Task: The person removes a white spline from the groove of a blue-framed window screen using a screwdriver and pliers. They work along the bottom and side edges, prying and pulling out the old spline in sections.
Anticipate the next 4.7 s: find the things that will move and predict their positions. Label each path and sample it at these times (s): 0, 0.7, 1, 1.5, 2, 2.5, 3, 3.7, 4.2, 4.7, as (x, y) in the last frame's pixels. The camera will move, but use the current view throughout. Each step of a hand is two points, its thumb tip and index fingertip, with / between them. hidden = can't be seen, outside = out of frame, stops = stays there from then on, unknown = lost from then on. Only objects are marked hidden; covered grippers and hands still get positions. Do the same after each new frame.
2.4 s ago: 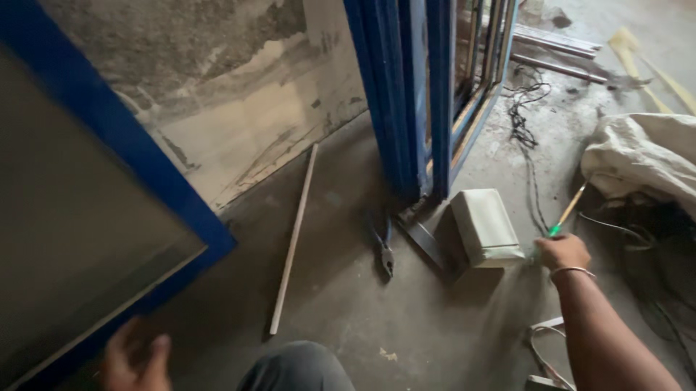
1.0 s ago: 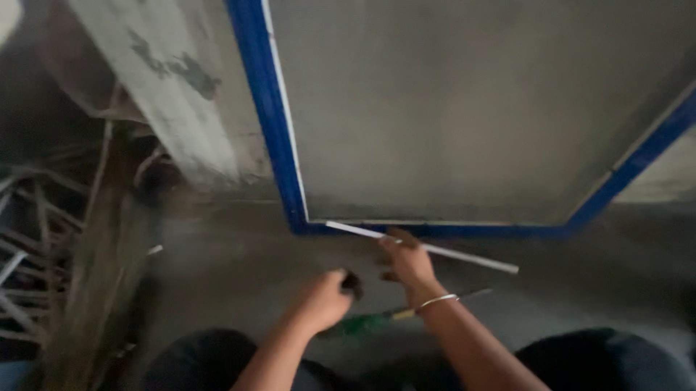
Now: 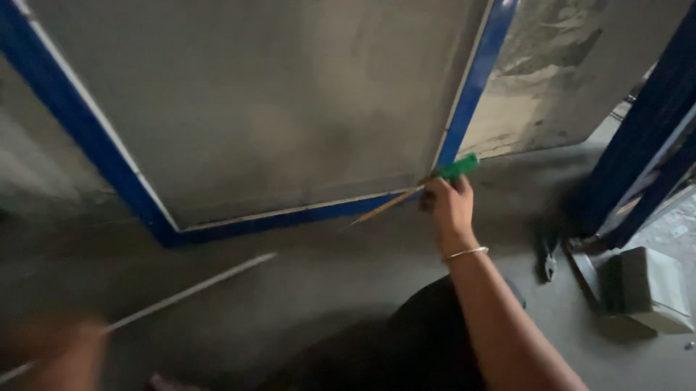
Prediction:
green-handled screwdriver with yellow shaft: (419, 188) (313, 217) (233, 210) (212, 217) (193, 232) (212, 163) (249, 156) (268, 132) (270, 135) (264, 130)
blue-handled pliers: (548, 254) (548, 254) (506, 252) (431, 247) (349, 242) (346, 243) (342, 241) (300, 84) (277, 81) outside
long white spline strip: (136, 316) (61, 335) stops
left hand: (105, 323)/(95, 319) (312, 226)/(311, 221) (244, 206)/(248, 201) (218, 202)/(223, 202) (183, 197)/(186, 213) (219, 127)/(213, 150) (268, 124)/(263, 151) (293, 117)/(282, 143) (296, 117)/(282, 141) (287, 113)/(279, 137)
right hand: (433, 181)/(434, 177) (465, 211)/(471, 205) (509, 252)/(535, 247) (372, 246)/(357, 217) (356, 258)/(351, 222) (364, 263)/(370, 259) (353, 256)/(358, 256) (344, 81)/(339, 61) (326, 76)/(303, 52) (311, 64)/(303, 38)

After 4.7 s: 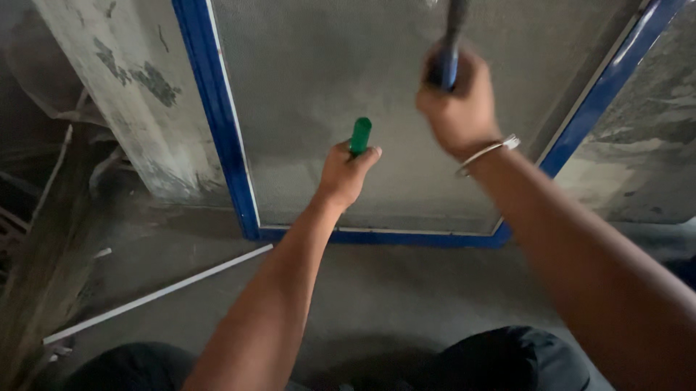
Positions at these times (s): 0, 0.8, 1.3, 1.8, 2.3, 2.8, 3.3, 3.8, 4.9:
green-handled screwdriver with yellow shaft: (355, 161) (354, 157) (353, 165) (354, 170) (374, 260) (436, 286) (429, 226) (427, 270) (437, 265)
blue-handled pliers: (450, 52) (388, 120) (424, 294) (432, 295) stops
blue-framed window screen: (397, 103) (397, 103) (397, 103) (397, 103) (382, 106) (405, 112) (414, 114) (410, 118) (413, 121)
left hand: (377, 149)/(365, 168) (377, 146)/(367, 162) (370, 170)/(355, 170) (263, 220)/(233, 219) (269, 223)/(250, 227) (269, 225)/(251, 228) (268, 227)/(247, 229) (266, 227)/(250, 229) (283, 237)/(264, 247)
right hand: (413, 115)/(409, 93) (421, 142)/(409, 122) (439, 298)/(442, 286) (340, 112)/(349, 127) (403, 294)/(386, 278) (489, 326)/(475, 305) (460, 238)/(437, 223) (459, 294)/(452, 286) (465, 274)/(452, 264)

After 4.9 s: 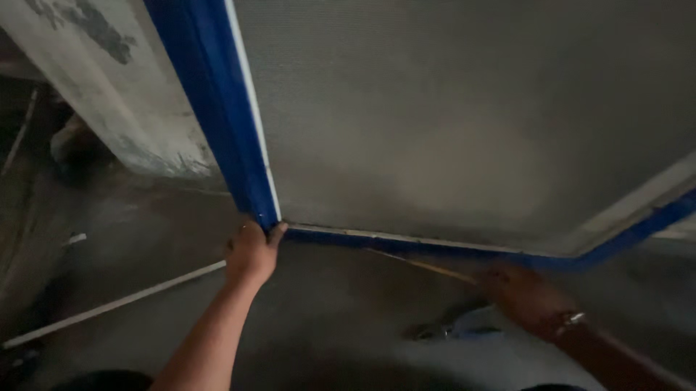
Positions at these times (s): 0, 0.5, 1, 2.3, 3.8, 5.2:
green-handled screwdriver with yellow shaft: (462, 278) (489, 269) (479, 258) (458, 215) (440, 270) (439, 219)
blue-framed window screen: (462, 109) (473, 97) (471, 99) (440, 109) (420, 110) (436, 101)
left hand: (284, 228)/(262, 234) (276, 222)/(259, 230) (278, 220)/(261, 229) (270, 221)/(253, 228) (151, 221)/(104, 219) (268, 221)/(232, 206)
right hand: (495, 295)/(481, 280) (528, 305)/(505, 268) (523, 291)/(496, 262) (477, 211)/(471, 211) (471, 294)/(465, 278) (484, 228)/(472, 221)

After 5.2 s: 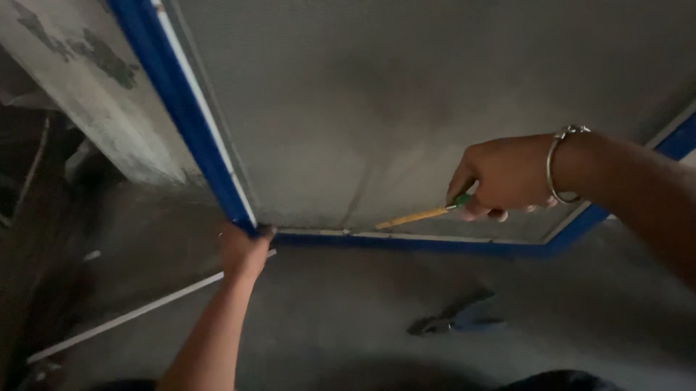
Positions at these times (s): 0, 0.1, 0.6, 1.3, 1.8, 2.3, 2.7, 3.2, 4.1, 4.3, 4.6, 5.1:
green-handled screwdriver with yellow shaft: (431, 214) (430, 211) (446, 222) (382, 218) (369, 187) (379, 185) (379, 188) (388, 303) (444, 267) (402, 278) (401, 276) (386, 233)
blue-framed window screen: (424, 103) (422, 105) (423, 112) (431, 101) (423, 97) (423, 97) (423, 97) (423, 97) (412, 105) (383, 103) (375, 100) (366, 93)
left hand: (273, 228)/(238, 217) (271, 228)/(237, 220) (276, 227)/(243, 222) (289, 236)/(259, 242) (401, 188)/(403, 191) (418, 184)/(415, 184) (406, 194)/(393, 182) (345, 252)/(340, 221) (317, 250)/(313, 222) (296, 244)/(289, 220) (295, 241)/(285, 219) (231, 220)/(205, 209)
right hand: (472, 219)/(463, 213) (468, 223)/(460, 220) (490, 221)/(492, 222) (387, 186)/(419, 201) (177, 75)/(235, 69) (270, 108)/(298, 107) (309, 135)/(335, 139) (381, 384)/(401, 357) (484, 294)/(474, 277) (446, 313)/(443, 291) (439, 303)/(432, 283) (417, 245)/(419, 237)

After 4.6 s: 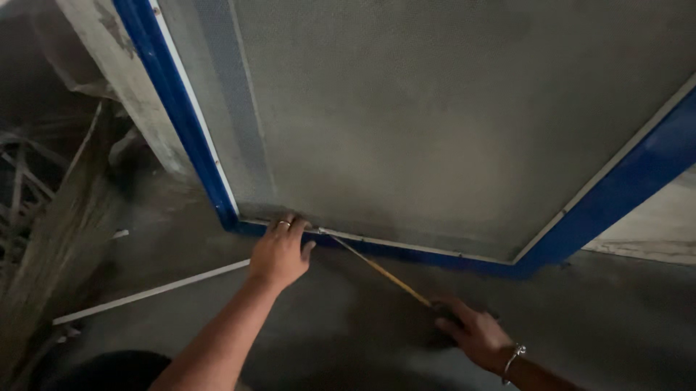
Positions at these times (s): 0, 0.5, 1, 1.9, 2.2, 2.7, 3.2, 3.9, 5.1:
green-handled screwdriver with yellow shaft: (408, 290) (399, 242) (430, 251) (462, 294) (494, 297) (481, 262) (483, 264) (477, 251) (469, 266)
blue-framed window screen: (408, 114) (397, 109) (394, 106) (429, 111) (455, 116) (458, 110) (451, 109) (452, 116) (437, 119)
left hand: (310, 243)/(302, 221) (252, 216)/(228, 203) (263, 230)/(246, 214) (298, 232)/(276, 217) (289, 230)/(272, 217) (288, 233)/(267, 215) (283, 236)/(266, 219) (279, 239)/(260, 223) (278, 235)/(256, 222)
right hand: (443, 321)/(438, 300) (428, 256)/(430, 250) (465, 273)/(457, 259) (500, 326)/(490, 306) (542, 335)/(527, 311) (517, 280)/(512, 270) (519, 273)/(513, 265) (518, 267)/(503, 252) (500, 282)/(491, 272)

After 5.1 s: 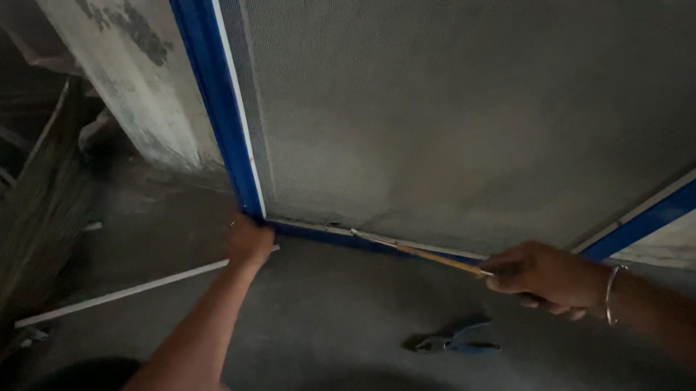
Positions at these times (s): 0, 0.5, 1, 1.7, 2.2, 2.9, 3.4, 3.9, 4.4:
green-handled screwdriver with yellow shaft: (459, 265) (456, 240) (446, 255) (441, 250) (432, 252) (437, 237) (394, 221) (460, 238) (450, 287)
blue-framed window screen: (440, 119) (445, 102) (442, 106) (443, 98) (440, 101) (450, 100) (460, 87) (479, 93) (466, 96)
left hand: (266, 227)/(243, 213) (266, 228)/(245, 210) (261, 230)/(248, 218) (260, 230)/(243, 217) (259, 229)/(238, 215) (268, 223)/(246, 212) (274, 233)/(255, 217) (309, 236)/(283, 233) (325, 215)/(321, 230)
right hand: (489, 283)/(480, 271) (494, 259)/(478, 242) (488, 280)/(474, 260) (473, 275)/(463, 260) (457, 270)/(449, 253) (463, 257)/(453, 239) (430, 229)/(432, 225) (491, 259)/(499, 249) (475, 310)/(476, 297)

